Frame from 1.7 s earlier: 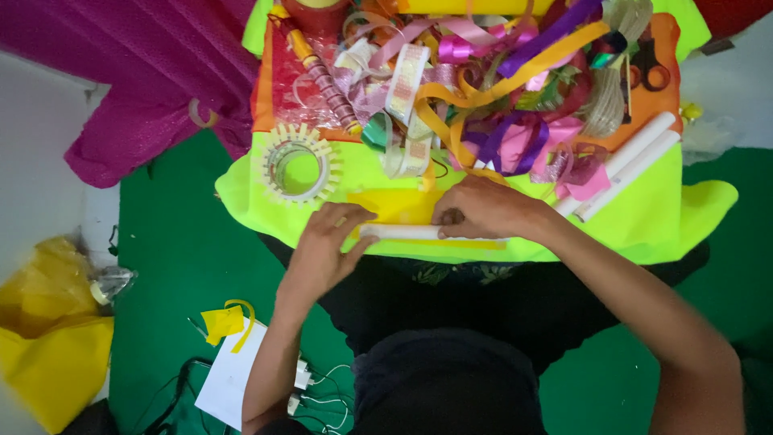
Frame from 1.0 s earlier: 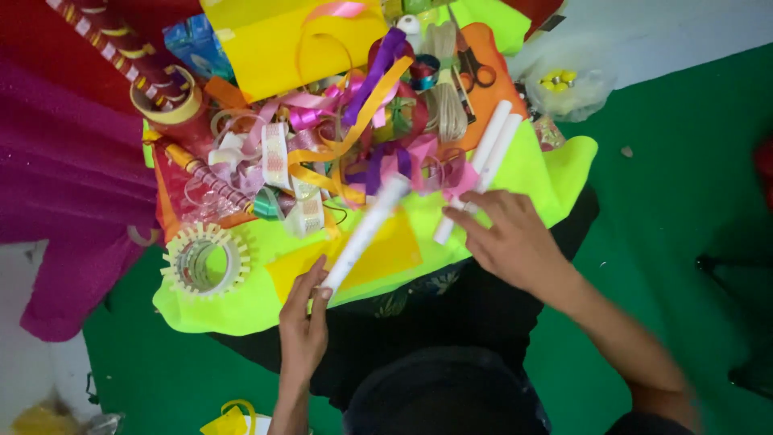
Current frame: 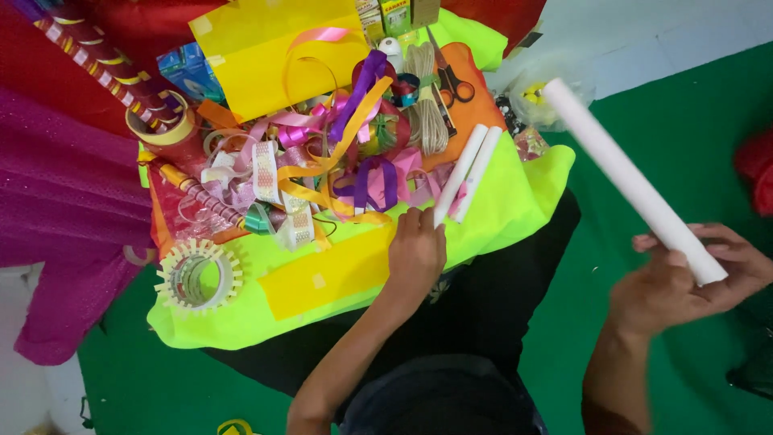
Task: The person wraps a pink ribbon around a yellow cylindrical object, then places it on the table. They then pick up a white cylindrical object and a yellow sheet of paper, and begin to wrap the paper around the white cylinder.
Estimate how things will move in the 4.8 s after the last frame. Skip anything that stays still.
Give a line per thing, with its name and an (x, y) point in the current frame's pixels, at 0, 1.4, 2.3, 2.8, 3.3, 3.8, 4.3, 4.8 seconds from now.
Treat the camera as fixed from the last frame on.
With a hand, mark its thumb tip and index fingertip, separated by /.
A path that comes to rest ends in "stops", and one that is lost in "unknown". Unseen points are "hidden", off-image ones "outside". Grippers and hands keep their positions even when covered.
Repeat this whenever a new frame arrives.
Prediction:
long white paper tube: (634, 181) (343, 284) (341, 290) (342, 286) (339, 286) (336, 278) (340, 267) (341, 268)
small yellow paper sheet: (335, 273) (342, 262) (330, 268) (330, 268) (330, 269) (326, 263) (333, 251) (334, 251)
left hand: (441, 226)/(433, 212) (338, 261)/(339, 245) (330, 302)/(343, 286) (347, 302)/(353, 281) (345, 298)/(351, 277) (336, 287)/(345, 270) (339, 277)/(348, 253) (340, 278)/(352, 257)
right hand: (683, 240)/(716, 248) (389, 272)/(383, 268) (386, 273)/(382, 271) (386, 264)/(377, 261) (356, 247)/(361, 243) (347, 240)/(353, 241) (356, 226)/(358, 227) (358, 224)/(361, 224)

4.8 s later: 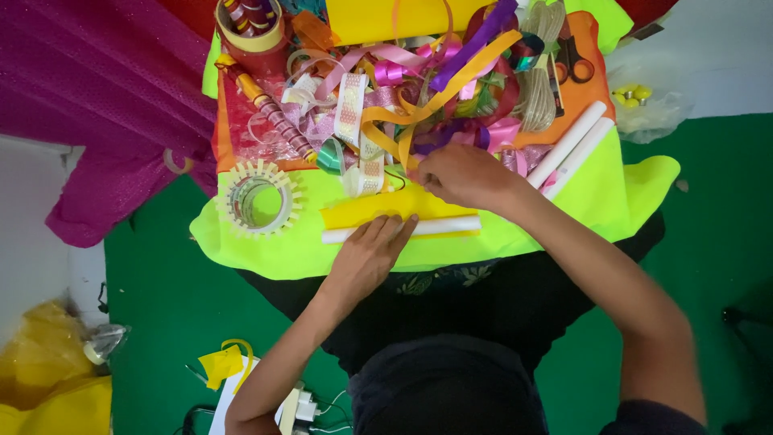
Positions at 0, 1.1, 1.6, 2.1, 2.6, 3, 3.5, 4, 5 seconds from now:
left hand: (397, 239)/(415, 221) (398, 240)/(413, 226) (388, 241)/(404, 226) (358, 250)/(346, 231) (357, 242)/(351, 228) (356, 241)/(354, 230) (357, 239)/(354, 226) (355, 235)/(354, 224) (350, 229)/(351, 229)
right hand: (428, 189)/(431, 189) (416, 238)/(415, 224) (415, 236)/(417, 228) (414, 238)/(412, 228) (413, 239)/(411, 226) (411, 239)/(414, 226) (399, 243)/(415, 224) (367, 239)/(367, 226) (363, 236)/(364, 231)

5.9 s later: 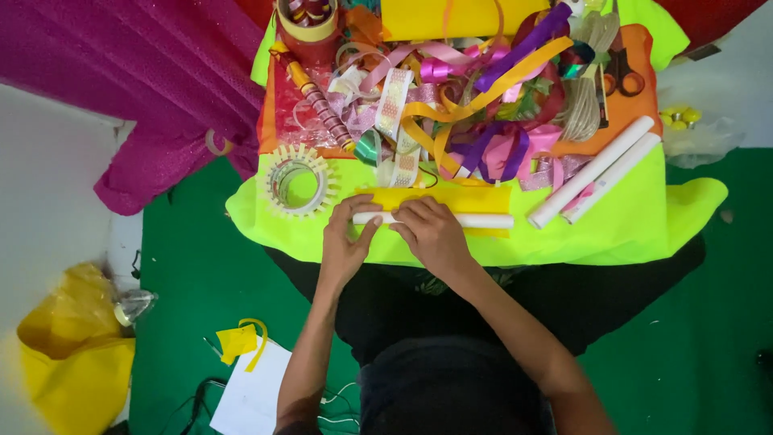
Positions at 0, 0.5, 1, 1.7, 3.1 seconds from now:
left hand: (377, 215)/(376, 201) (380, 215)/(390, 207) (383, 224)/(396, 210) (415, 227)/(417, 212) (479, 230)/(482, 214)
right hand: (391, 222)/(394, 221) (392, 219)/(397, 219) (396, 222)/(402, 212) (503, 228)/(490, 224) (496, 231)/(499, 223)

